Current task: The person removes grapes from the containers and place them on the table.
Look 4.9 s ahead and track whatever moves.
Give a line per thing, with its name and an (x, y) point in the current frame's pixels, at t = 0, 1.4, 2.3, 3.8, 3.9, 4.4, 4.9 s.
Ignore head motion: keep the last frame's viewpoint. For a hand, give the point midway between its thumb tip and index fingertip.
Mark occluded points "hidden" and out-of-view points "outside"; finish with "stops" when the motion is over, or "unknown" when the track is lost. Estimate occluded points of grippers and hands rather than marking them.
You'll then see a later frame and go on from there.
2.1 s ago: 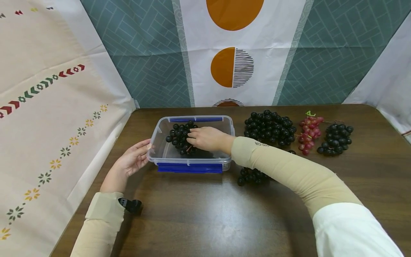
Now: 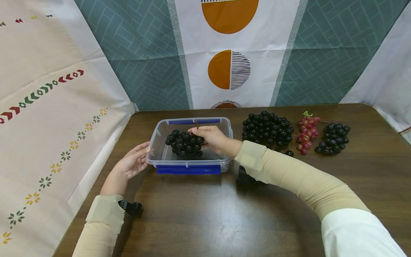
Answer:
bunch of black grapes: (186, 143) (189, 143) (200, 138) (225, 123) (229, 123) (253, 125) (279, 134)
right hand: (189, 130) (196, 131) (201, 121) (236, 104) (241, 105) (269, 107) (300, 116)

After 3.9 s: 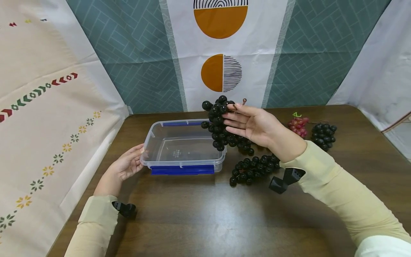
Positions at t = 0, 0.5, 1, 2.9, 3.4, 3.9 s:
bunch of black grapes: (220, 123) (244, 124) (268, 133) hidden (326, 156) hidden
right hand: (231, 105) (258, 107) (287, 116) unknown

